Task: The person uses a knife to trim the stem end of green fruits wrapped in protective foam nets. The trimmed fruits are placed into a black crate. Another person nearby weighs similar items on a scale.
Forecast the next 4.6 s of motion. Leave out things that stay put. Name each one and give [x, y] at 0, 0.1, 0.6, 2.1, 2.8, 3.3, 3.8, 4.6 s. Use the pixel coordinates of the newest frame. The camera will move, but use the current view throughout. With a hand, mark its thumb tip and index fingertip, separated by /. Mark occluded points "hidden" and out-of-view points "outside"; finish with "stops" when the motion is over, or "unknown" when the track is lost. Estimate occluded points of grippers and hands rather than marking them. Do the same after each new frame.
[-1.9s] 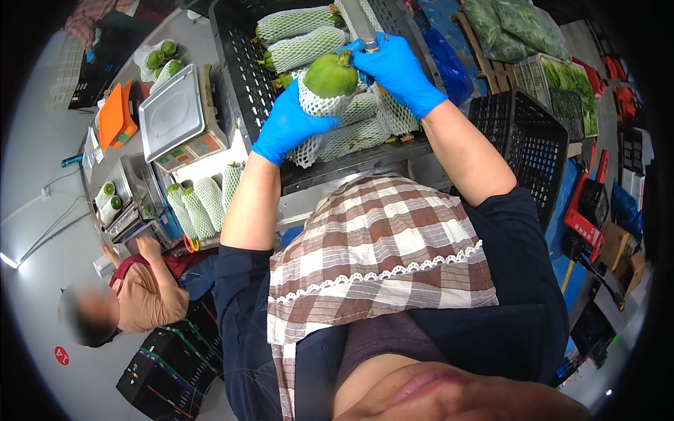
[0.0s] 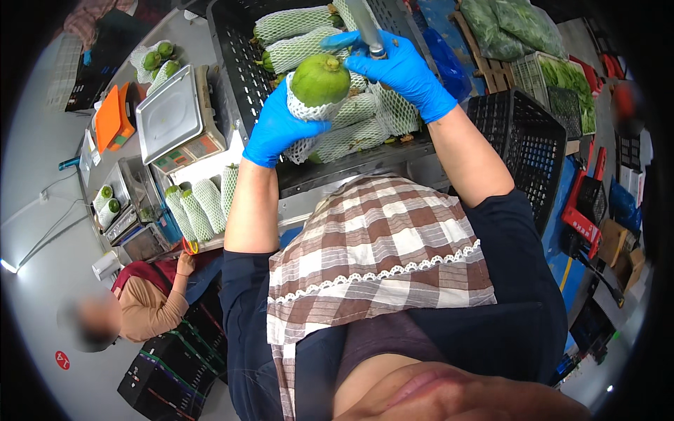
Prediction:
green fruit in white foam net: [315, 98] [320, 101] [315, 79] [309, 82] [318, 77] [310, 75] [313, 76] [306, 81]
knife with wooden handle: [375, 44] [372, 51] [367, 42] [336, 61] [353, 47] [362, 39] [351, 47] [336, 63]
left hand: [331, 125]/[317, 73] [333, 129]/[323, 75] [331, 98]/[310, 66] [330, 105]/[303, 67] [315, 91]/[292, 58] [329, 93]/[305, 63] [331, 97]/[306, 62] [330, 102]/[305, 67]
right hand: [347, 62]/[339, 49] [345, 71]/[334, 55] [342, 59]/[341, 62] [337, 70]/[349, 66] [339, 62]/[347, 71] [343, 52]/[349, 57] [346, 59]/[355, 60] [332, 74]/[349, 71]

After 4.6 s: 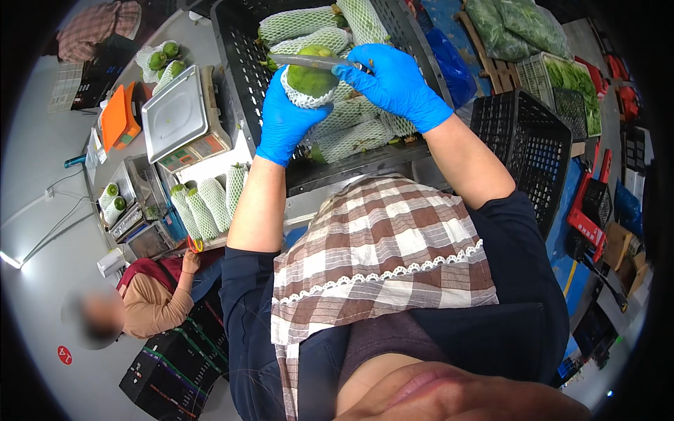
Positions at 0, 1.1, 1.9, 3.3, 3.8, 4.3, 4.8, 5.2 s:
green fruit in white foam net: [310, 82] [298, 95] [274, 93] [198, 164] [205, 186] [211, 204] stops
knife with wooden handle: [339, 64] [363, 35] [352, 43] [358, 42] [359, 43] [366, 15] [323, 21] [333, 24]
left hand: [334, 103]/[308, 68] [307, 92]/[305, 65] [243, 67]/[274, 49] [191, 138]/[201, 127] [222, 149]/[185, 153] [307, 22]/[267, 14] [297, 35]/[276, 28] [322, 31]/[320, 29]
right hand: [335, 76]/[353, 72] [365, 55]/[358, 20] [344, 60]/[347, 60] [358, 58]/[354, 20] [362, 59]/[368, 58] [350, 15]/[346, 11] [312, 25]/[312, 18] [326, 22]/[325, 22]

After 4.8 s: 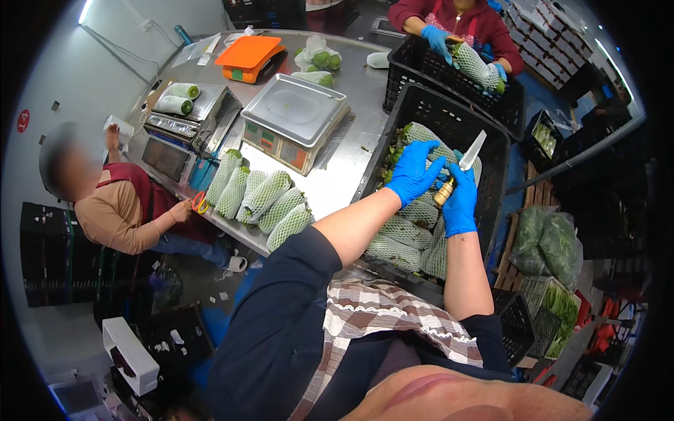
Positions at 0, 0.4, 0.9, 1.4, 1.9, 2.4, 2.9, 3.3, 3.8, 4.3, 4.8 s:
left hand: [441, 162]/[434, 144] [454, 174]/[451, 170] [454, 181]/[447, 176] [452, 188]/[449, 175] [451, 187]/[448, 174] [451, 187]/[449, 175] [457, 185]/[452, 174] [454, 185]/[450, 174] stops

